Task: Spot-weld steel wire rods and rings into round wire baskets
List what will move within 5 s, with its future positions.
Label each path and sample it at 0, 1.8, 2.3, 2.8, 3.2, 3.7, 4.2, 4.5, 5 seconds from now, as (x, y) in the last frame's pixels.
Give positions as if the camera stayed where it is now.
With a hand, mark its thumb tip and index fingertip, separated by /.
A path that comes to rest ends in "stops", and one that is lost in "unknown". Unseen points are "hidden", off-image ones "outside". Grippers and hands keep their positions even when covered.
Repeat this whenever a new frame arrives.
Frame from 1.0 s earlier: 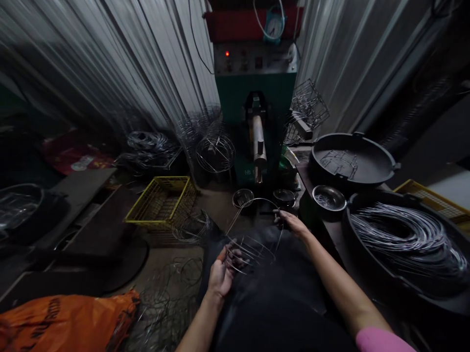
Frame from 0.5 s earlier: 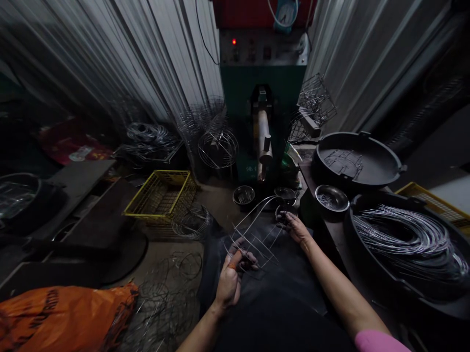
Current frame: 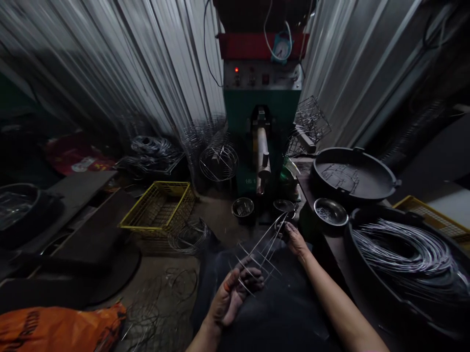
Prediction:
long curved wire basket frame: (258, 252) (254, 232) (258, 231) (255, 238) (249, 234) (250, 221) (249, 214) (251, 211) (251, 209)
short steel rod: hidden hidden (327, 210) (271, 221) (265, 219) (266, 206) (265, 199) (265, 196) (265, 194)
left hand: (240, 269)/(250, 254) (254, 240)/(251, 237) (257, 238)/(255, 236) (251, 247)/(250, 244) (244, 245)/(244, 242) (247, 228)/(246, 227) (247, 219)/(246, 218) (248, 214)/(246, 214) (249, 211)/(247, 212)
right hand: (286, 225)/(283, 223) (330, 212)/(327, 214) (325, 209)/(324, 209) (273, 221)/(273, 227) (268, 218)/(268, 225) (269, 205)/(268, 212) (267, 199)/(267, 205) (267, 195)/(267, 199) (267, 194)/(268, 198)

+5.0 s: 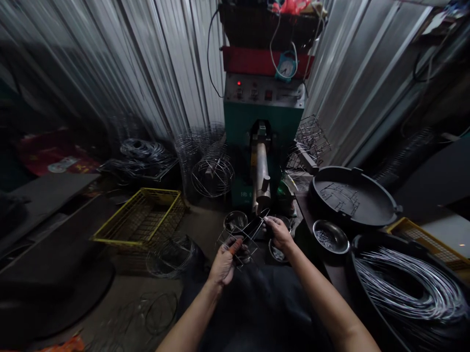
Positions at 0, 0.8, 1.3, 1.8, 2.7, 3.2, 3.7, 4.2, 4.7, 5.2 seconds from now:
long curved wire basket frame: (245, 237) (248, 238) (245, 233) (264, 268) (255, 264) (253, 265) (247, 279) (234, 294) (246, 291) (251, 288)
short steel rod: hidden hidden hidden hidden hidden (320, 236) (265, 252) (253, 263) (256, 266) (258, 264)
left hand: (243, 241)/(241, 239) (242, 239)/(240, 236) (237, 231)/(235, 229) (240, 260)/(253, 255) (255, 276)/(245, 260) (253, 278)/(244, 265) (243, 296)/(234, 280) (226, 312)/(222, 297) (251, 289)/(241, 270) (257, 276)/(248, 270)
right hand: (264, 218)/(264, 223) (267, 215)/(266, 215) (265, 211)/(263, 209) (280, 275)/(278, 277) (331, 242)/(328, 240) (318, 237)/(316, 238) (268, 252)/(269, 261) (256, 264)/(259, 273) (257, 266)/(260, 275) (259, 263)/(260, 272)

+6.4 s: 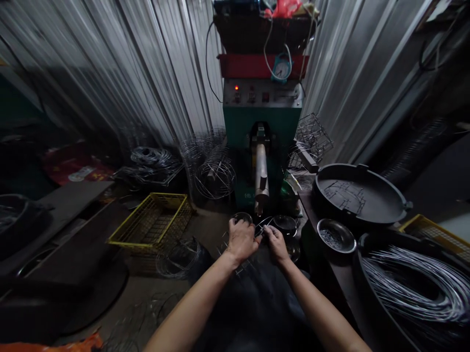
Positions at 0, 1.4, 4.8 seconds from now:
left hand: (261, 236)/(254, 233) (257, 220)/(249, 219) (167, 294)/(165, 282)
right hand: (265, 226)/(264, 233) (254, 253)/(248, 252) unknown

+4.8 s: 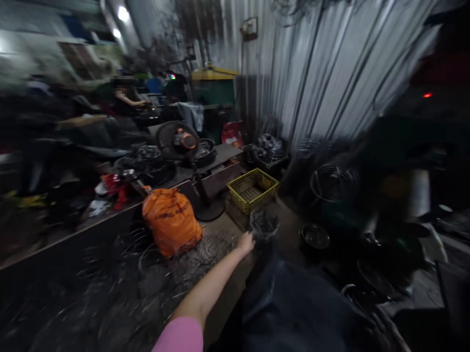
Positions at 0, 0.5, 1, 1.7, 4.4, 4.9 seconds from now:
long curved wire basket frame: hidden hidden hidden (378, 328) hidden (362, 312)
small curved wire grid piece: hidden (264, 222) (286, 220) (365, 297) (314, 256) (349, 289)
left hand: (255, 243)/(255, 234) (273, 228)/(271, 226) (277, 211)/(279, 211) (370, 321)/(365, 305) (357, 289)/(346, 267) (356, 278)/(350, 270)

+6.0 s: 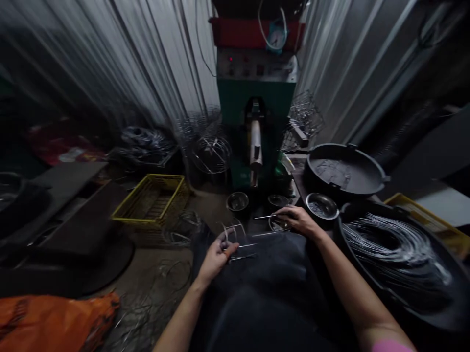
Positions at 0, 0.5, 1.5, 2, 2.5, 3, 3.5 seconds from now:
long curved wire basket frame: (261, 233) (265, 222) (262, 198) stops
small curved wire grid piece: (234, 242) (238, 225) (245, 196) stops
left hand: (241, 242)/(237, 229) (244, 229)/(239, 214) (253, 199)/(248, 188) (253, 197)/(248, 186) stops
right hand: (281, 218)/(277, 216) (280, 205)/(278, 206) (274, 190)/(271, 190) (273, 187)/(270, 188) stops

